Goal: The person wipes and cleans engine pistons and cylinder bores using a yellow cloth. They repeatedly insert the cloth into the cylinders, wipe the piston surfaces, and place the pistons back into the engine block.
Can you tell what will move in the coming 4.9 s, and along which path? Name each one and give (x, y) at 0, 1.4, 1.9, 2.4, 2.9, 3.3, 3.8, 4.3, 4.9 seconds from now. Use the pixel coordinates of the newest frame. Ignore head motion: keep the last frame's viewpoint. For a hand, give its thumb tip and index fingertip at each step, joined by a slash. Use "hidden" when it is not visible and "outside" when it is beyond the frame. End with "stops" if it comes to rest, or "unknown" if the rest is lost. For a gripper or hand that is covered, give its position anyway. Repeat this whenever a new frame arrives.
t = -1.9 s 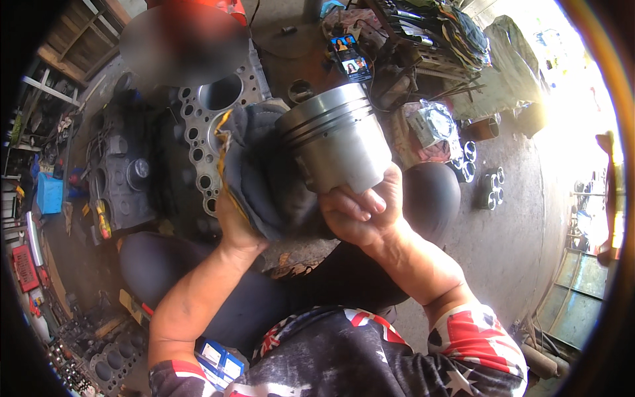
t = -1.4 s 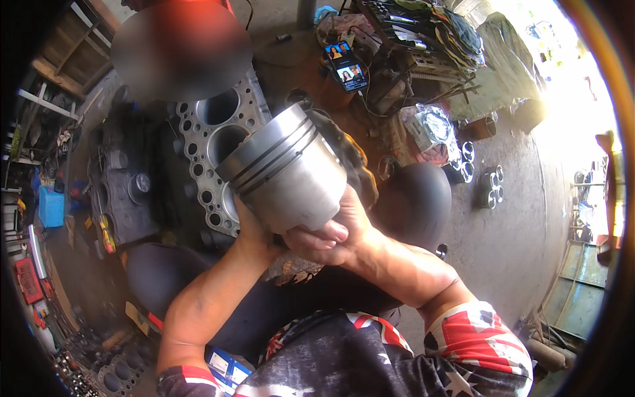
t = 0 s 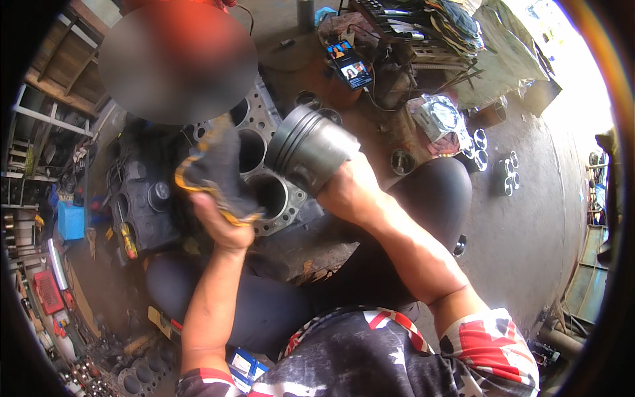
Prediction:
silver engine piston: (311, 149) (297, 131) (293, 163) (301, 185) hidden hidden hidden hidden hidden
yellow and grey cloth: (216, 173) (255, 204) (246, 210) stops
left hand: (196, 189)/(215, 147) (276, 209)/(269, 187) (310, 209)/(269, 148) (325, 216)/(300, 146) (329, 211)/(309, 143) (323, 213)/(306, 145) (323, 213)/(309, 146) (325, 215)/(312, 147) (324, 222)/(317, 155)
right hand: (307, 176)/(293, 156) (323, 146)/(320, 142) (320, 180)/(318, 174) (315, 210)/(311, 203) (298, 207)/(292, 200) (303, 208)/(299, 198) (300, 208)/(294, 197) (302, 213)/(287, 195) (309, 217)/(297, 202)

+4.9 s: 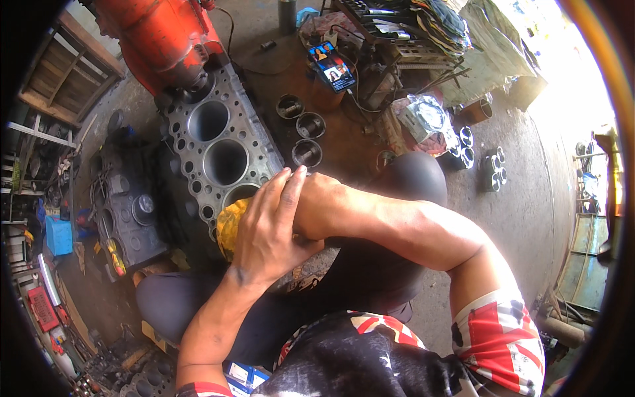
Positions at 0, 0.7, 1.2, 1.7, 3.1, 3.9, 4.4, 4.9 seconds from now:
silver engine piston: hidden hidden (262, 186) (259, 167) (274, 133) (279, 131) stops
left hand: (311, 234)/(301, 167) (310, 233)/(304, 170) (295, 215)/(229, 146) (285, 208)/(214, 144) (285, 195)/(282, 167) (296, 203)/(282, 167) stops
right hand: (296, 228)/(283, 212) (292, 225)/(274, 207) (283, 195)/(259, 193) (284, 177)/(255, 166) (284, 153)/(274, 153) (287, 149)/(281, 155) (285, 150)/(279, 150) (287, 149)/(280, 149)

